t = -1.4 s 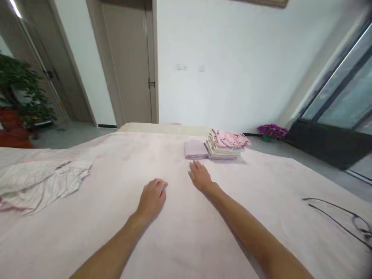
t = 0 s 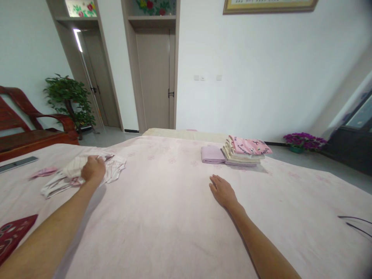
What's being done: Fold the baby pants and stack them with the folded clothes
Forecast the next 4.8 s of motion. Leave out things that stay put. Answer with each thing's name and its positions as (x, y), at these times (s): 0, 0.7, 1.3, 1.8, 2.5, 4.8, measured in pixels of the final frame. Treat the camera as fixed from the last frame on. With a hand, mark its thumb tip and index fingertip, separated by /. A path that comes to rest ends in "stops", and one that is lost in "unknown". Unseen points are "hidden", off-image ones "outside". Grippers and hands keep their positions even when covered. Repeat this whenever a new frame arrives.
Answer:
cream baby pants with pink stripes: (93, 164) (161, 199) (160, 200) (208, 194) (216, 194) (212, 195)
left hand: (102, 157)/(103, 159) (165, 185)/(168, 182) (158, 182)/(161, 181) (152, 181)/(155, 177) (165, 177)/(163, 176) (167, 165)/(163, 163)
right hand: (212, 184)/(210, 178) (213, 184)/(210, 182) (185, 194)/(185, 194) (243, 183)/(236, 175) (259, 193)/(255, 189) (261, 187)/(256, 185)

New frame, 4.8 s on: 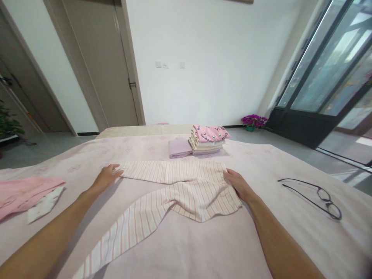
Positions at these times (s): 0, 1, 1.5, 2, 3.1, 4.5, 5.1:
cream baby pants with pink stripes: (177, 194) (172, 209) (172, 206) stops
left hand: (123, 171)/(120, 169) (90, 241)/(92, 231) unknown
right hand: (223, 173)/(219, 171) (225, 183)/(227, 186) (227, 174)/(230, 184) (223, 167)/(223, 169) (211, 174)/(211, 166) stops

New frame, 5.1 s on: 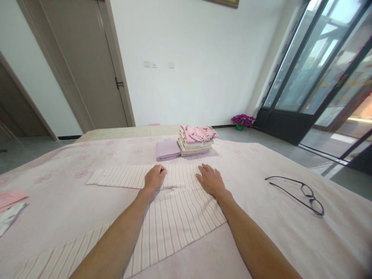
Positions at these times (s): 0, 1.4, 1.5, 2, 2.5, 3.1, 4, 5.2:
left hand: (165, 171)/(165, 173) (164, 186)/(167, 186) (167, 199)/(172, 197) (135, 222)/(132, 204) (112, 256)/(125, 224) (85, 238)/(91, 215) (84, 239)/(90, 216) unknown

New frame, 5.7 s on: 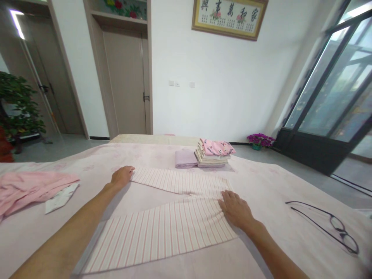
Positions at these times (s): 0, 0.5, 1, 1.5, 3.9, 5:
cream baby pants with pink stripes: (173, 212) (176, 213) (171, 214) (171, 219) (170, 196) (170, 197)
left hand: (131, 172)/(135, 169) (128, 173)/(132, 166) (119, 177)/(119, 175) (82, 232)/(82, 229) unknown
right hand: (223, 200)/(223, 195) (228, 185)/(228, 181) (229, 182)/(229, 181) (239, 190)/(235, 188) (226, 183)/(227, 182) (225, 187)/(226, 183)

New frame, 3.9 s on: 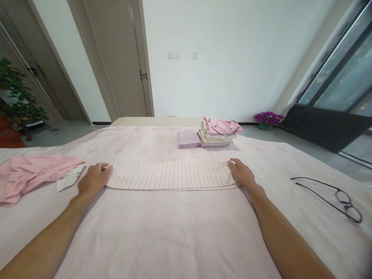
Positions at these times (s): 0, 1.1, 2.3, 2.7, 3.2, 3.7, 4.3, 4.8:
right hand: (230, 162)/(231, 161) (229, 166)/(231, 162) (229, 166)/(230, 162) (229, 167)/(230, 162) (233, 170)/(232, 166) (232, 173)/(232, 168) (219, 165)/(219, 156) (216, 171)/(217, 161)

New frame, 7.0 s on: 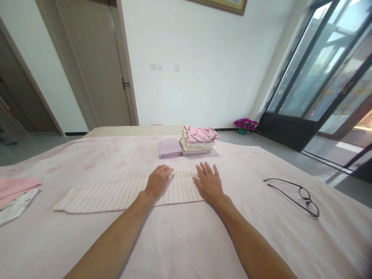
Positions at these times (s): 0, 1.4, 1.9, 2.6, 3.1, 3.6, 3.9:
cream baby pants with pink stripes: (148, 191) (148, 191) (148, 191) (145, 192) stops
left hand: (169, 173)/(173, 171) (127, 198)/(134, 183) (104, 189)/(104, 179) (72, 188)/(72, 187) (76, 188)/(74, 188) (80, 186)/(79, 187) (90, 175)/(87, 175)
right hand: (194, 178)/(196, 167) (196, 178)/(196, 169) (196, 178)/(196, 169) (196, 177)/(196, 170) (197, 178)/(196, 170) (197, 177)/(196, 169) (187, 179)/(183, 176)

